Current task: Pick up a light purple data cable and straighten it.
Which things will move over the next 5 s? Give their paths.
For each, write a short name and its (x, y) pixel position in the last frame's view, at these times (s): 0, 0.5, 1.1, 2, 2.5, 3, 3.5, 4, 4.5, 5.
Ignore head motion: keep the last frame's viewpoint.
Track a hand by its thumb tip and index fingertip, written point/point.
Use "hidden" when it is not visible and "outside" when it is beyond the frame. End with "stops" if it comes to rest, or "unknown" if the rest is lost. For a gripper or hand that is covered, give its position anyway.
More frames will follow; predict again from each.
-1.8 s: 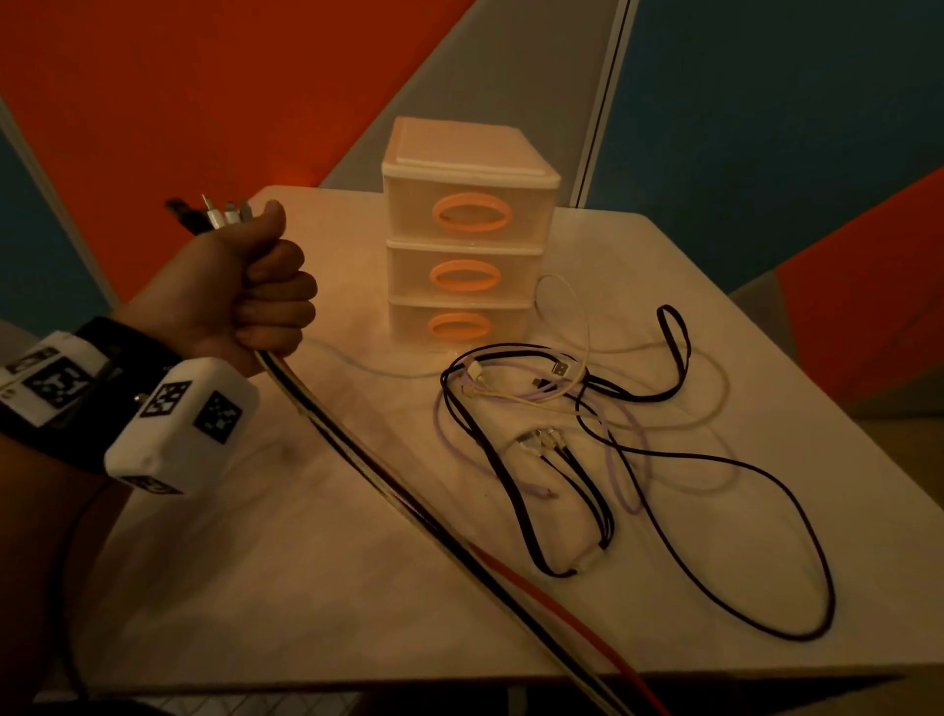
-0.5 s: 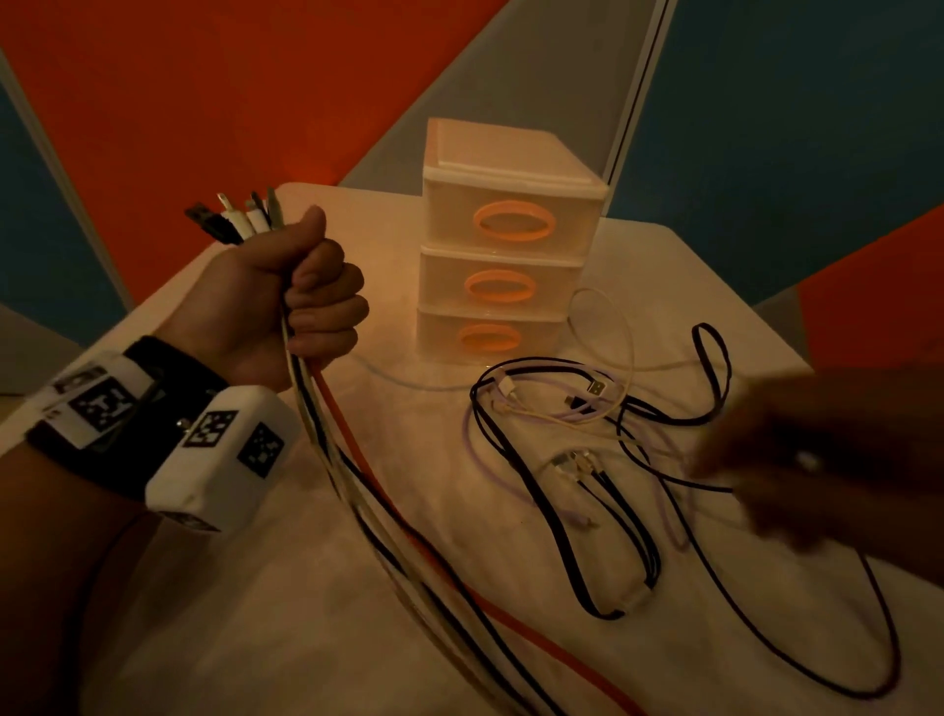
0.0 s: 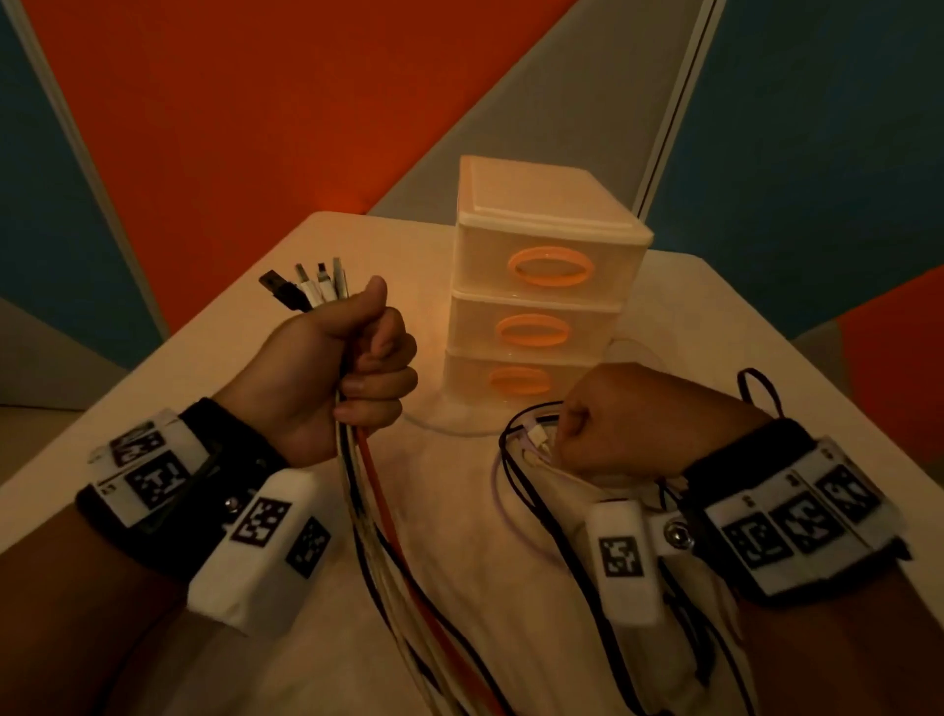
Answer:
bundle of data cables: (364, 487) (370, 489) (383, 491) (356, 439) (371, 460) (383, 453) (382, 459) (370, 481) (418, 504) (414, 473)
whitish USB data cable: (543, 440) (577, 371) (476, 349) (522, 345) (488, 362) (442, 372) (456, 376) (485, 386) (461, 423) (442, 379)
left hand: (386, 284)/(371, 349) (393, 292)/(379, 356) (406, 290)/(462, 334) (312, 238)/(329, 277) (356, 254)/(377, 306) (352, 251)/(376, 302) (352, 247)/(361, 281) (408, 280)/(402, 330) (465, 339)/(457, 396) (384, 276)/(389, 321)
right hand: (551, 447)/(563, 461) (581, 376)/(579, 395) (475, 349)/(474, 352) (595, 379)/(585, 381) (566, 371)/(545, 241) (480, 388)/(474, 397) (512, 388)/(511, 409) (537, 353)/(558, 388) (516, 331)/(507, 335) (485, 397)/(534, 426)

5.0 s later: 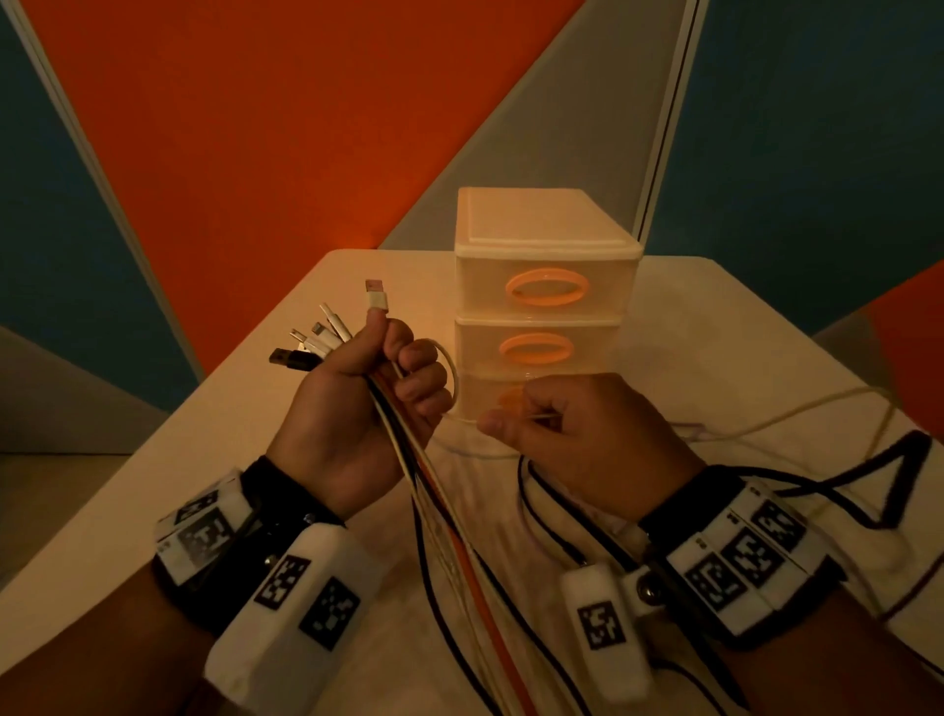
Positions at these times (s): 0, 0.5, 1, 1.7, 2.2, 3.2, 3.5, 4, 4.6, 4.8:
bundle of data cables: (428, 495) (418, 492) (411, 483) (433, 493) (431, 495) (396, 504) (446, 503) (432, 492) (416, 492) (411, 491)
whitish USB data cable: (454, 402) (441, 392) (425, 395) (439, 393) (447, 391) (453, 399) (460, 396) (454, 387) (449, 389) (445, 388)
left hand: (388, 311)/(395, 352) (371, 307)/(372, 346) (352, 300)/(356, 336) (383, 313)/(398, 361) (380, 314)/(376, 360) (407, 315)/(389, 361) (427, 329)/(425, 377) (390, 318)/(381, 361) (384, 319)/(371, 357) (384, 315)/(368, 355)
right hand: (489, 418)/(542, 442) (504, 417)/(517, 446) (529, 420)/(525, 449) (466, 414)/(461, 433) (508, 426)/(519, 460) (541, 371)/(592, 414) (487, 371)/(484, 388) (492, 422)/(499, 443) (544, 405)/(563, 432) (550, 411)/(554, 442)

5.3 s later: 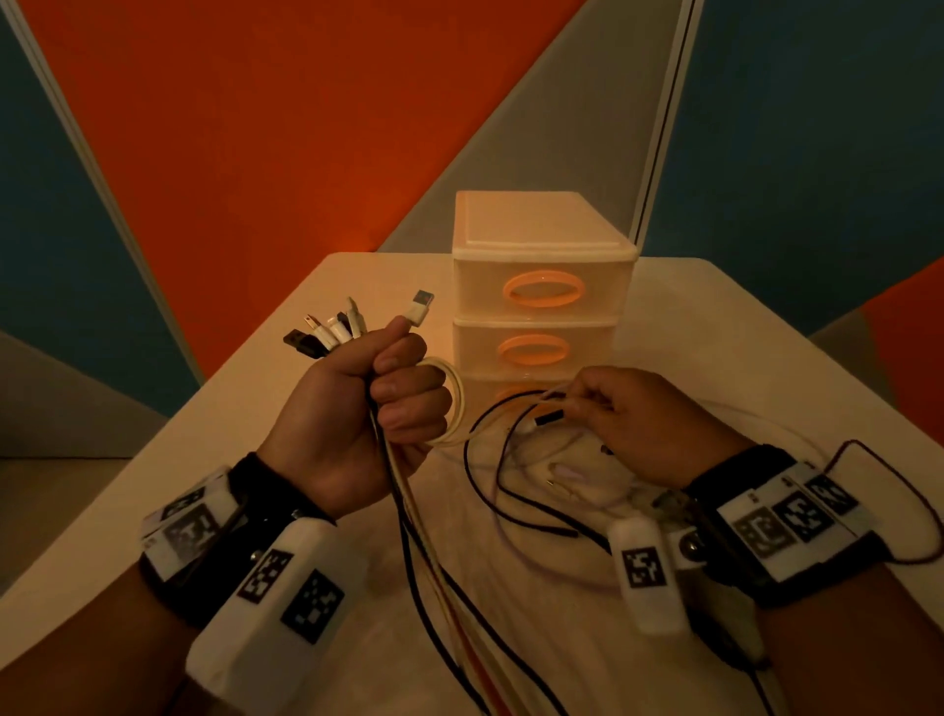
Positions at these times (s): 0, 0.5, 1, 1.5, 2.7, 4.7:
bundle of data cables: (404, 502) (441, 527) (453, 511) (426, 493) (409, 480) hidden
whitish USB data cable: (460, 406) (488, 455) (466, 420) (418, 383) (410, 382) hidden
left hand: (414, 330)/(389, 371) (491, 386)/(465, 438) (409, 332)/(408, 372) (340, 305)/(352, 342) (328, 287)/(339, 328) unknown
right hand: (560, 400)/(573, 421) (560, 332)/(601, 377) (506, 445)/(524, 458) (570, 467)/(535, 408) (509, 466)/(524, 512) unknown

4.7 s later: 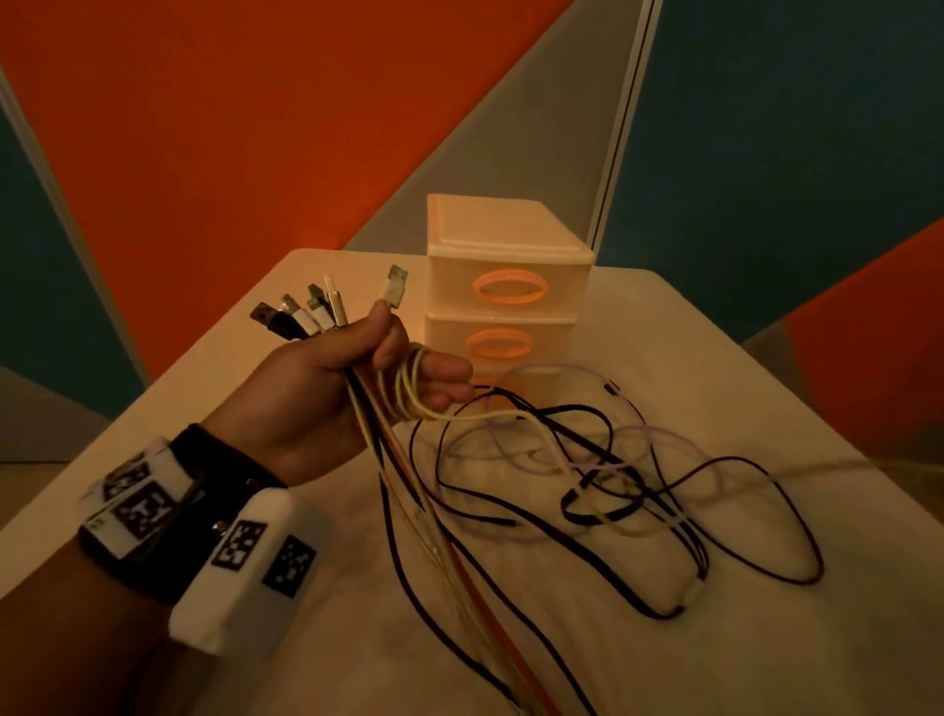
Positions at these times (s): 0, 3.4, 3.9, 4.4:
bundle of data cables: hidden (385, 492) (411, 489) (422, 497)
whitish USB data cable: hidden (520, 530) (495, 475) (480, 495)

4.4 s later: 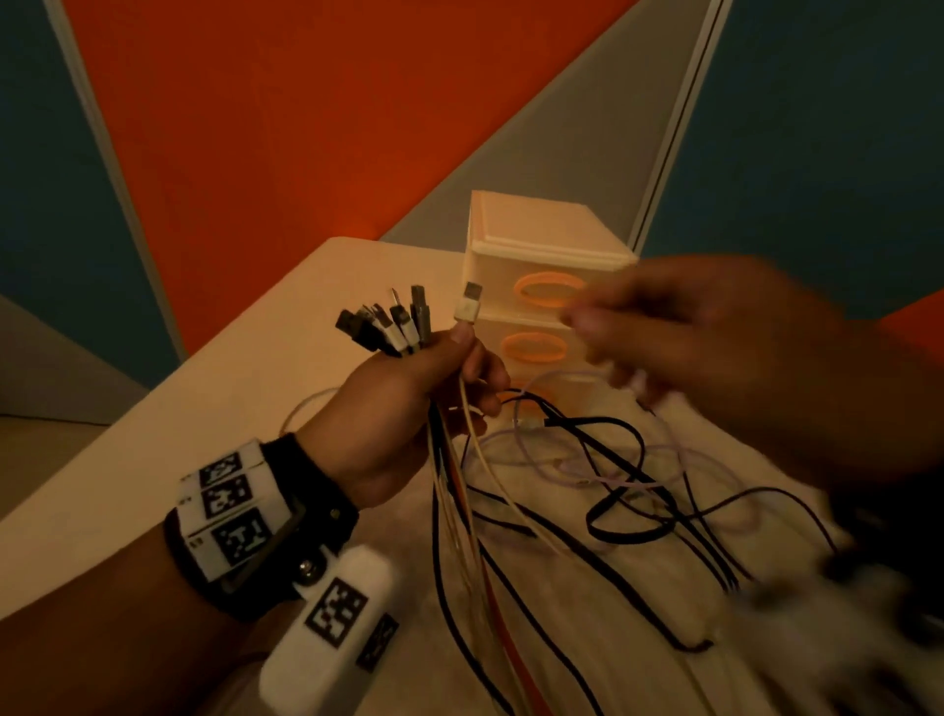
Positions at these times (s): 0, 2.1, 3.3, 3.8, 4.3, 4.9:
bundle of data cables: (450, 495) hidden hidden hidden hidden (418, 491)

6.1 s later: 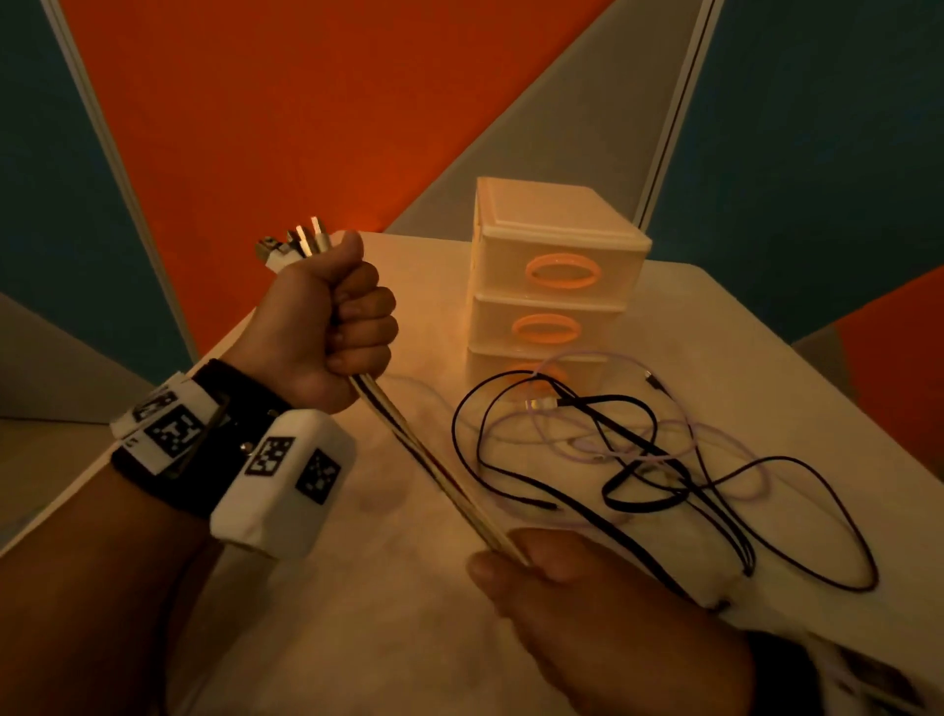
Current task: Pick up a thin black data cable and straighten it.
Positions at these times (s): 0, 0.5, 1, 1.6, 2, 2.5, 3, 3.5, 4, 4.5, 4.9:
bundle of data cables: (406, 435) hidden hidden hidden hidden hidden hidden (343, 449) (353, 452) (404, 454) (446, 486)
thin black data cable: (826, 487) (826, 487) (826, 487) (826, 487) (826, 487) (826, 487) (826, 487) (788, 566) (732, 318) (740, 369) (731, 391)

